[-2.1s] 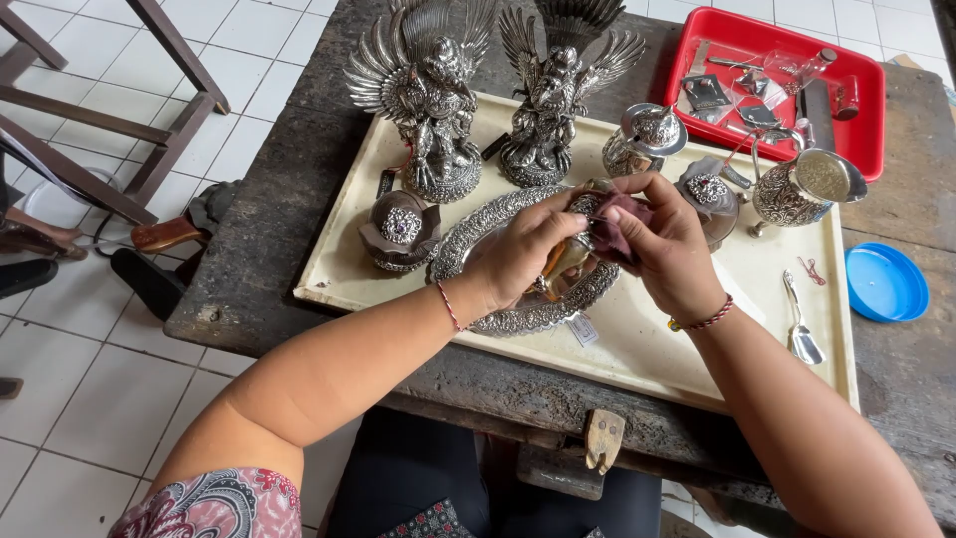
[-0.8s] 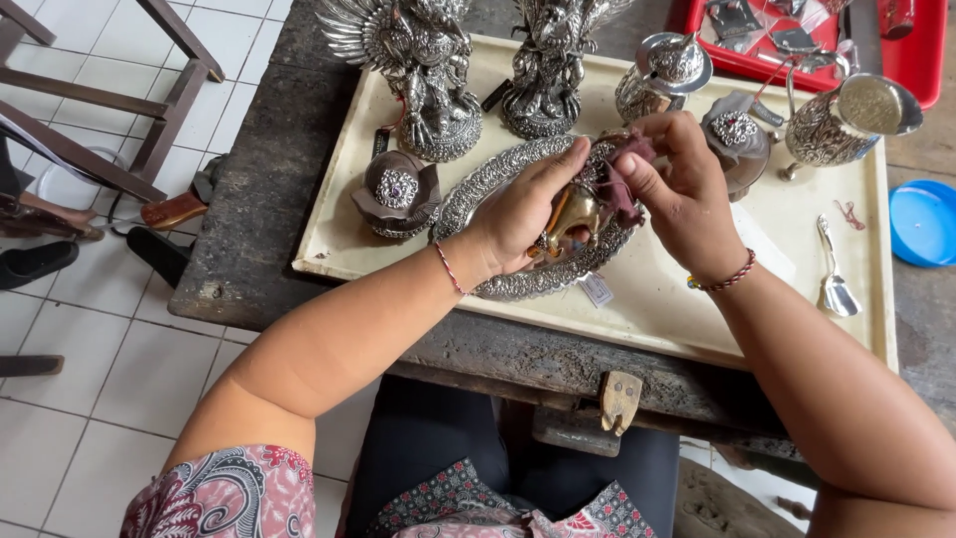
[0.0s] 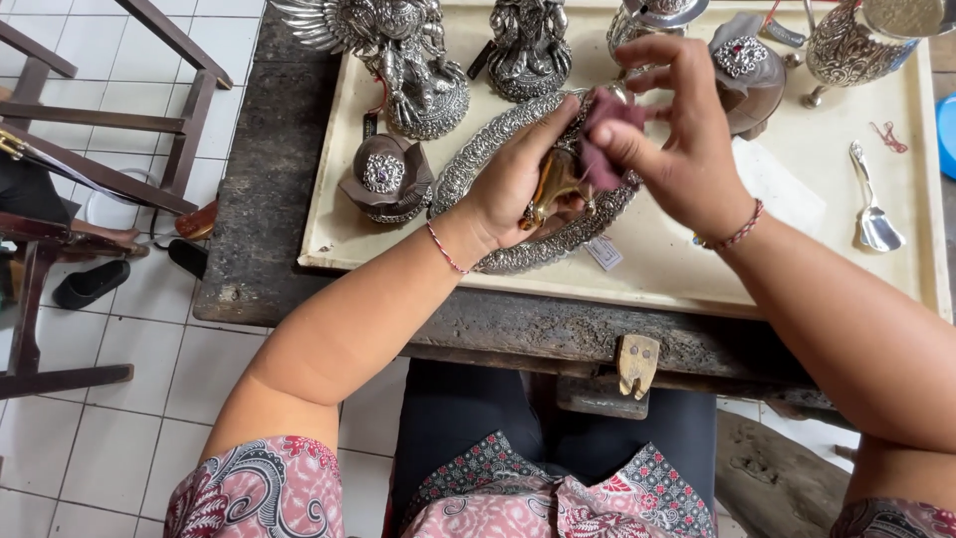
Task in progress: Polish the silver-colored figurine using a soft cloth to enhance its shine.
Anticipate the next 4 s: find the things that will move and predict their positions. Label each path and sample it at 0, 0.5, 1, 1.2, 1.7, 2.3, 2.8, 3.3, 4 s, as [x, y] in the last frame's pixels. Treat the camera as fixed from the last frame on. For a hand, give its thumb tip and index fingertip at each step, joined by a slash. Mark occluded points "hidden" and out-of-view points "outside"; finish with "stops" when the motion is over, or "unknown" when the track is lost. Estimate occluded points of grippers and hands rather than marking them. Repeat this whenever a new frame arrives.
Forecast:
gold and silver animal figurine: [572, 157] [575, 158] [580, 152] [580, 156] [581, 163] [600, 166] [601, 161] [601, 161] [597, 133]
maroon polishing cloth: [609, 138] [608, 146] [609, 156] [614, 146] [613, 162] [639, 137] [637, 125] [633, 151] [626, 137]
left hand: [571, 106]/[609, 145] [567, 111]/[620, 131] [560, 111]/[603, 79] [568, 109]/[609, 83] [572, 118]/[615, 95] [595, 133]/[628, 102] [595, 129]/[626, 94] [596, 137]/[628, 88] [600, 144]/[600, 77]
right hand: [596, 132]/[625, 58] [601, 137]/[630, 62] [596, 148]/[620, 80] [607, 130]/[630, 78] [601, 147]/[587, 84] [635, 107]/[598, 95] [632, 104]/[592, 91] [623, 139]/[618, 55] [624, 112]/[587, 108]

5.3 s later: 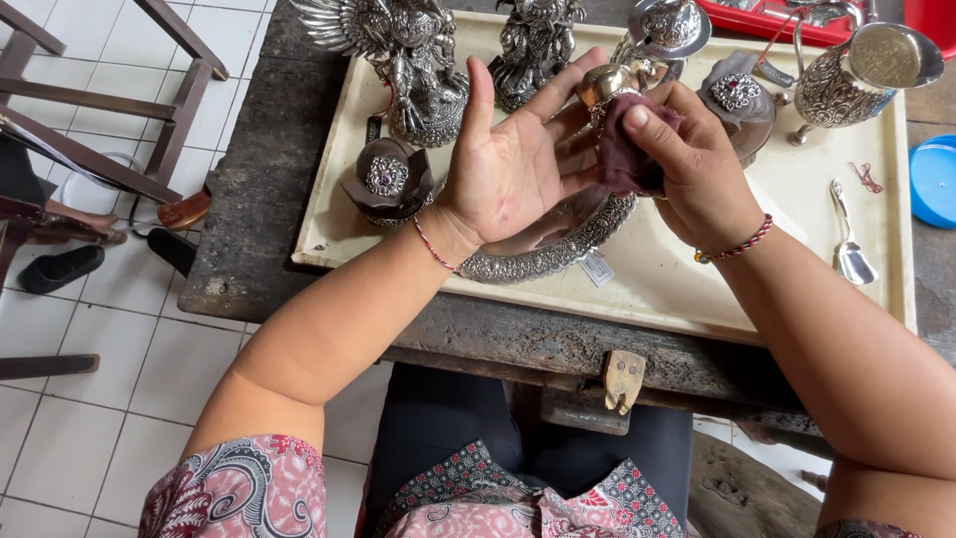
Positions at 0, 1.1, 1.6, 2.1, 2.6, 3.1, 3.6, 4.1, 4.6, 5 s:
maroon polishing cloth: [629, 149] [624, 175] [622, 164] [628, 166] [622, 162] [621, 156] [623, 159] [623, 152] [627, 145] [625, 155]
left hand: [471, 61]/[603, 51] [510, 82]/[593, 62] [514, 75]/[595, 54] [528, 71]/[598, 50] [534, 75]/[594, 52] [537, 79]/[596, 60] [538, 80]/[595, 57] [546, 80]/[600, 64] [579, 113]/[603, 76] [594, 123]/[609, 91]
right hand: [631, 113]/[638, 124] [620, 144]/[625, 130] [619, 135]/[626, 121] [608, 128]/[615, 116] [612, 117]/[612, 118] [623, 104]/[618, 124] [615, 114]/[612, 120] [629, 98]/[623, 120] [633, 94]/[623, 125] [643, 102]/[635, 128]

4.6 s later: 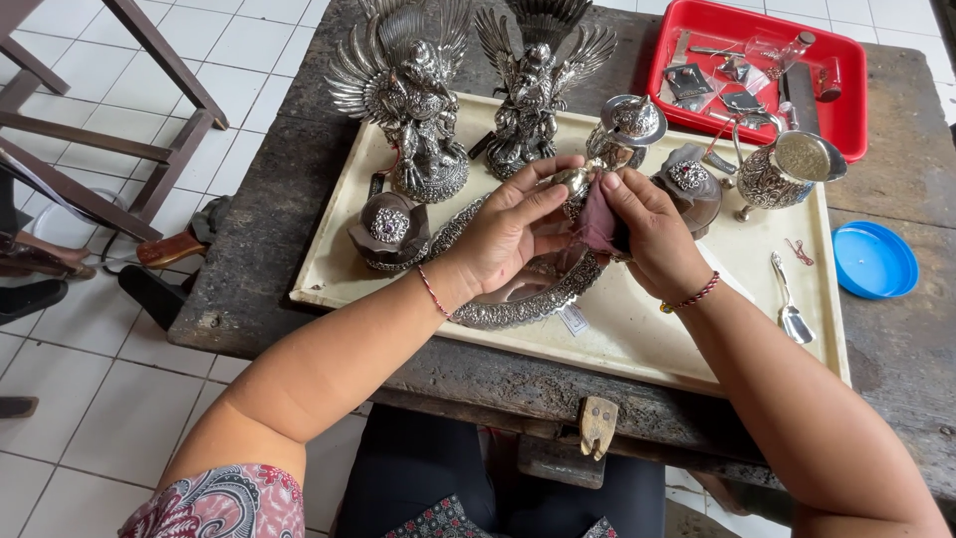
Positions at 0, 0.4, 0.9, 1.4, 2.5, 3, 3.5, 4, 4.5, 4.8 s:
gold and silver animal figurine: [577, 190] [581, 193] [573, 202] [572, 205] [576, 241] [581, 230] [578, 233] [576, 235] [576, 238] [579, 250]
maroon polishing cloth: [600, 217] [599, 225] [598, 227] [605, 225] [612, 222] [623, 213] [621, 210] [619, 213] [618, 221] [608, 215]
left hand: [561, 189]/[582, 161] [574, 198]/[586, 174] [582, 209]/[584, 181] [578, 205]/[582, 181] [578, 197]/[578, 183] [597, 221]/[600, 214] [595, 209]/[598, 215] [587, 213]/[591, 224] [594, 217]/[599, 221] [593, 229]/[594, 229]
right hand: [605, 176]/[597, 201] [614, 183]/[607, 204] [605, 188]/[603, 216] [608, 187]/[603, 216] [604, 192]/[606, 213] [614, 188]/[616, 208] [608, 186]/[613, 210] [607, 194]/[617, 213] [602, 198]/[610, 219] [601, 192]/[601, 223]

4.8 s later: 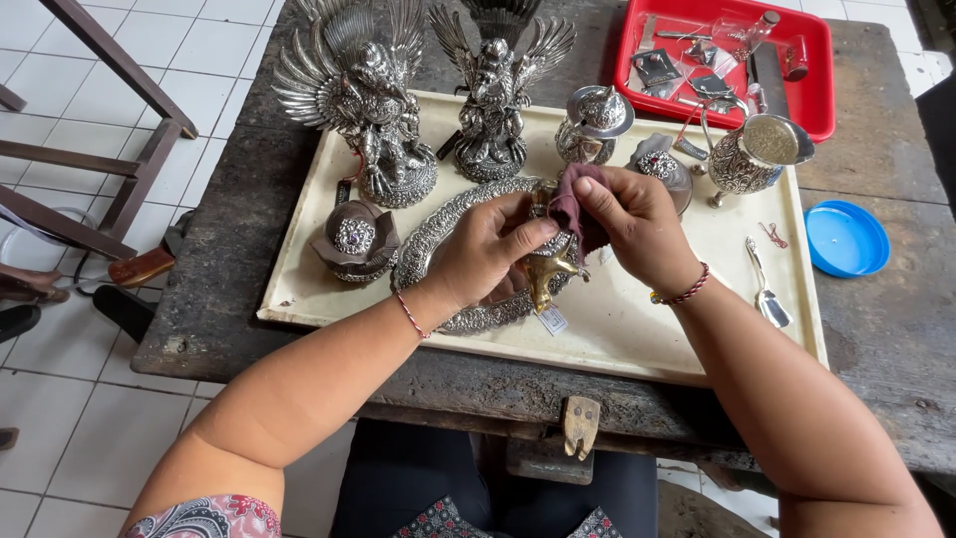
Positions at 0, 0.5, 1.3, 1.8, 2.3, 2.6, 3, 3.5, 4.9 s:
gold and silver animal figurine: [550, 244] [543, 233] [543, 231] [543, 230] [545, 227] [548, 225] [545, 222] [545, 230] [547, 237]
maroon polishing cloth: [578, 206] [581, 200] [585, 202] [591, 206] [591, 201] [590, 193] [653, 149] [585, 197] [588, 188]
left hand: [560, 222]/[563, 222] [559, 208]/[565, 208] [556, 211]/[567, 211] [554, 209]/[559, 212] [557, 220]/[556, 218] [558, 212]/[562, 211] [541, 213]/[553, 203] [551, 223]/[555, 215] [547, 255]/[554, 222]
right hand: [569, 183]/[571, 215] [566, 181]/[572, 209] [557, 190]/[568, 201] [565, 195]/[569, 206] [561, 189]/[564, 204] [591, 158]/[583, 189] [673, 119]/[657, 142] [585, 173]/[579, 188] [574, 188]/[578, 206]

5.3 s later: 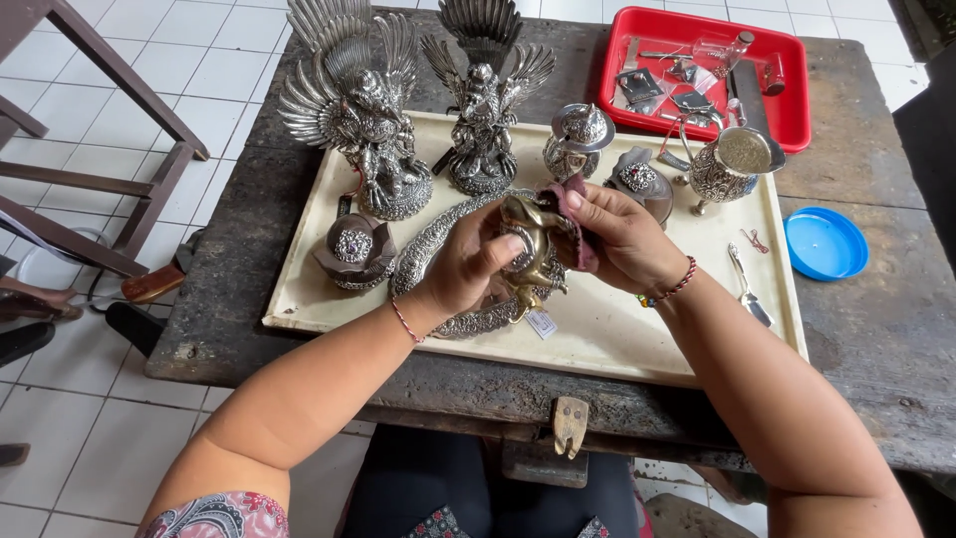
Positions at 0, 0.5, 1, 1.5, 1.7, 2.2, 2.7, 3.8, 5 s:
gold and silver animal figurine: [524, 251] [498, 204] [501, 200] [504, 207] [512, 207] [508, 210] [505, 207] [526, 206] [522, 218]
maroon polishing cloth: [572, 218] [583, 202] [558, 212] [558, 208] [568, 209] [563, 208] [546, 237] [555, 234] [545, 244]
left hand: [520, 244]/[539, 236] [493, 188]/[499, 178] [504, 189]/[509, 185] [505, 197]/[507, 180] [528, 222]/[521, 194] [506, 202]/[504, 185] [481, 178]/[501, 180] [513, 219]/[534, 214] [487, 201]/[509, 185]
right hand: [568, 195]/[564, 223] [584, 181]/[578, 188] [551, 195]/[553, 210] [549, 205]/[548, 188] [557, 199]/[560, 197] [548, 207]/[551, 183] [527, 238]/[529, 236] [539, 223]/[543, 200] [538, 241]/[534, 206]

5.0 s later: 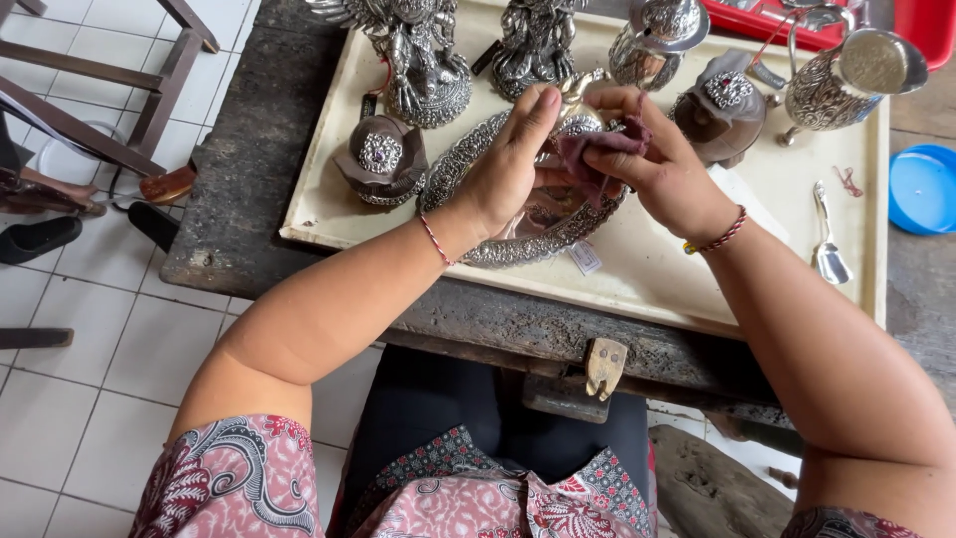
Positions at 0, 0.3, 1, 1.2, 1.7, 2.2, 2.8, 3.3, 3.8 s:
maroon polishing cloth: [600, 157] [603, 142] [612, 153] [612, 145] [617, 138] [619, 141] [608, 156] stops
left hand: [545, 92]/[567, 80] [560, 88]/[586, 107] [565, 79]/[589, 104] [567, 92]/[589, 104] [565, 97]/[589, 119] [574, 92]/[596, 103] [572, 104]/[587, 116] [577, 105]/[594, 114] [558, 103]/[581, 122]
right hand: [593, 153]/[593, 109] [594, 127]/[590, 119] [596, 148]/[587, 128] [596, 129]/[591, 131] [598, 123]/[591, 138] [596, 128]/[592, 132] [579, 149]/[591, 134] [590, 130]/[594, 143] [593, 132]/[595, 155]

